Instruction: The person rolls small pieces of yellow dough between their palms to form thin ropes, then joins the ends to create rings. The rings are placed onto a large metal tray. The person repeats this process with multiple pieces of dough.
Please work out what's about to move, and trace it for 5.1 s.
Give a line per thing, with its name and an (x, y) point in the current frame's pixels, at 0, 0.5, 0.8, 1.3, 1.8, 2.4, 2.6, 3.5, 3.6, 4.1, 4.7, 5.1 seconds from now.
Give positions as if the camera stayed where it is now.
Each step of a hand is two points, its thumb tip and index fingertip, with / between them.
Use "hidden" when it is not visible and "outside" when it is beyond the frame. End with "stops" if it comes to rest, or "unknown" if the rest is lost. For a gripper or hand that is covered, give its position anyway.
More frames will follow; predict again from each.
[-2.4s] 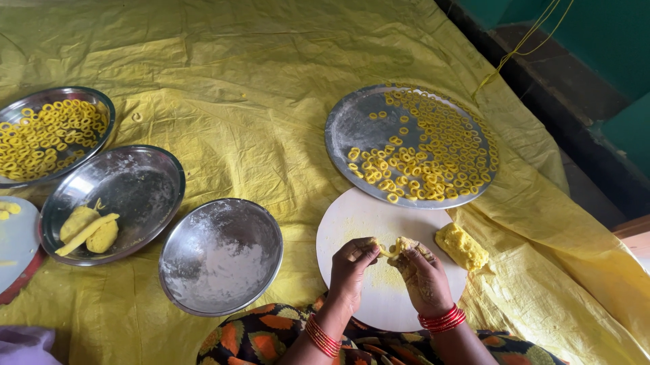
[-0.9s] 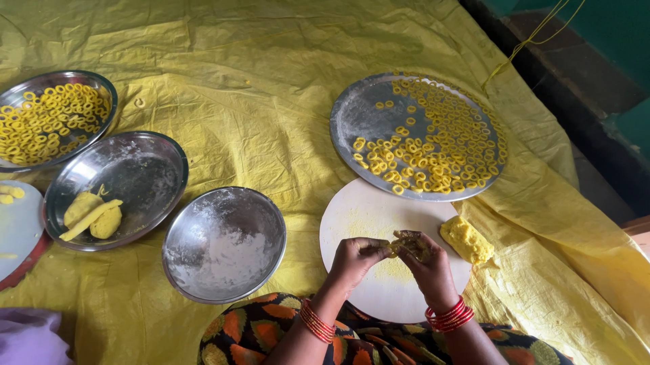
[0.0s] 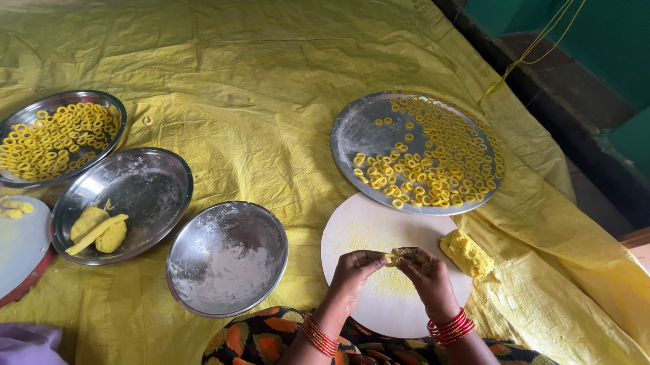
left hand: (386, 258)/(382, 263) (386, 264)/(387, 262) (386, 259)/(385, 248) (386, 260)/(382, 250) (380, 257)/(382, 249) (377, 251)/(380, 250) (379, 257)/(379, 249) (377, 255)/(377, 249) (376, 254)/(378, 249) (381, 252)/(383, 253) (377, 245)/(371, 232) (364, 232)/(365, 227)
right hand: (400, 263)/(398, 253) (399, 265)/(397, 253) (399, 265)/(398, 253) (398, 264)/(395, 254) (400, 261)/(395, 252) (400, 260)/(395, 250) (400, 260)/(395, 250) (400, 259)/(395, 250) (401, 257)/(394, 250) (395, 262)/(390, 250) (404, 237)/(396, 230) (424, 169)/(412, 178)

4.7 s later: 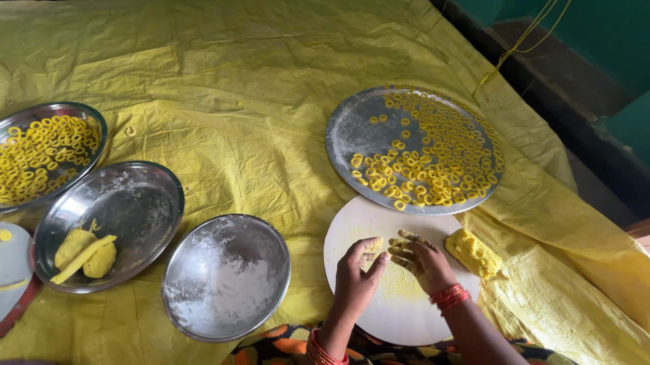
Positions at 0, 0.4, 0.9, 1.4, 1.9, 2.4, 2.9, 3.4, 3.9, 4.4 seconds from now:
left hand: (386, 255)/(378, 241) (372, 243)/(373, 237) (369, 237)/(369, 229) (360, 239)/(359, 228) (370, 247)/(366, 239) (376, 249)/(370, 240) (351, 238)/(364, 230) (348, 240)/(374, 227) (359, 245)/(388, 229) (377, 254)/(403, 234)
right hand: (410, 241)/(401, 233) (425, 169)/(413, 178) (438, 156)/(420, 164) (501, 222)/(496, 215) (458, 239)/(459, 226) (462, 243)/(464, 240) (467, 244)/(472, 236) (478, 230)/(483, 225) (429, 262)/(430, 243) (421, 272)/(427, 258)

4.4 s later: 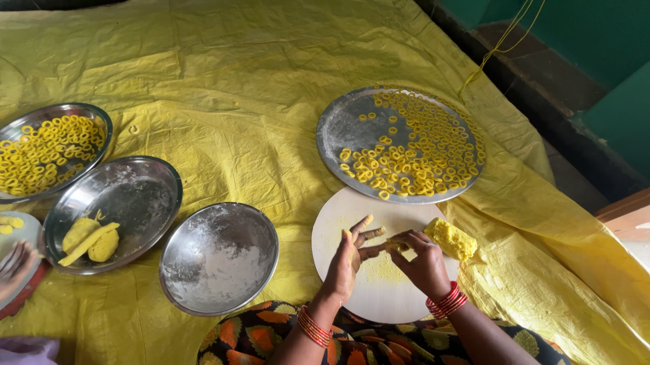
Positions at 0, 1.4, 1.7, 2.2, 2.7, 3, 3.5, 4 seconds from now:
small yellow dough piece: (398, 245) (386, 282) (390, 280) (354, 270) (358, 267) (360, 265) (363, 261) (349, 264)
left hand: (342, 230)/(371, 215) (372, 274)/(366, 207) (384, 271)/(368, 211) (316, 227)/(342, 199) (342, 237)/(364, 211) (353, 248)/(375, 223) (334, 243)/(351, 214) (315, 236)/(328, 208)
right hand: (390, 252)/(396, 238) (389, 296)/(390, 277) (390, 286)/(393, 273) (363, 312)/(362, 274) (365, 309)/(368, 264) (387, 261)/(394, 225) (372, 290)/(372, 251) (355, 322)/(353, 274)

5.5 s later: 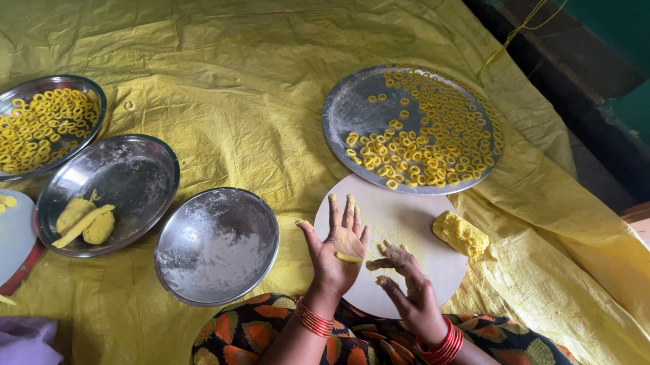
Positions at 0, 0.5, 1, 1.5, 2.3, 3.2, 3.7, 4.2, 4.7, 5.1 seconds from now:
small yellow dough piece: (348, 258) (357, 264) (358, 267) (356, 266) (355, 267) (350, 262) (359, 250) (355, 269) (357, 251) (368, 251)
left hand: (297, 223)/(336, 192) (311, 224)/(344, 196) (316, 223)/(348, 198) (316, 224)/(346, 198) (300, 233)/(334, 198) (309, 228)/(338, 192) (314, 233)/(354, 206) (313, 230)/(345, 196) (315, 232)/(341, 203) (354, 246)/(386, 220)
right hand: (384, 280)/(384, 248) (402, 265)/(402, 235) (413, 257)/(403, 245) (418, 252)/(418, 239) (445, 240)/(432, 225) (361, 320)/(358, 264) (371, 311)/(363, 257) (372, 320)/(363, 273) (372, 317)/(363, 262) (395, 271)/(397, 224)

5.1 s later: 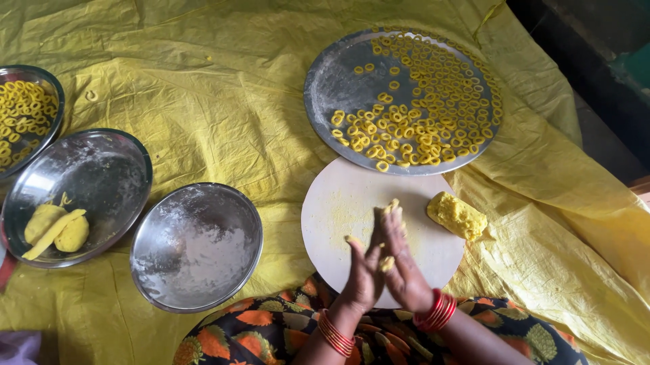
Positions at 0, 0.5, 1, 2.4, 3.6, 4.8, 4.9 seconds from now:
small yellow dough piece: (358, 245) (373, 243) (344, 255) (351, 243) (349, 244) (340, 256) (344, 254)
left hand: (343, 241)/(377, 209) (324, 237)/(380, 213) (290, 227)/(330, 188) (301, 228)/(354, 197) (303, 228)/(354, 195) (290, 227)/(330, 187) (291, 225)/(330, 186)
right hand: (387, 267)/(387, 215) (374, 268)/(384, 211) (402, 310)/(381, 246) (366, 306)/(360, 246) (369, 301)/(366, 238) (375, 311)/(365, 258) (398, 299)/(392, 255)

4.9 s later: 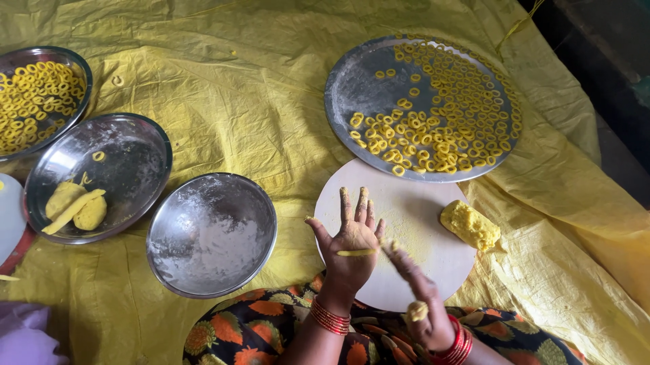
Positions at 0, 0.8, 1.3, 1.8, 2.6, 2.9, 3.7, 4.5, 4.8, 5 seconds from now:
small yellow dough piece: (355, 252) (360, 253) (362, 251) (379, 246) (371, 250) (361, 245) (360, 247) (369, 247) (355, 251) (352, 249)
left hand: (305, 220)/(346, 185) (323, 218)/(357, 186) (326, 223)/(364, 197) (325, 222)/(371, 197) (319, 220)/(368, 193) (306, 220)/(352, 184) (304, 220)/(352, 186) (328, 223)/(376, 199) (306, 220)/(357, 190) (295, 221)/(343, 184)
right hand: (410, 302)/(405, 257) (376, 323)/(365, 257) (390, 294)/(371, 254) (407, 257)/(403, 231) (397, 260)/(391, 236) (388, 294)/(369, 256) (384, 304)/(384, 253) (374, 285)/(380, 233) (393, 300)/(382, 258) (388, 311)/(384, 255)

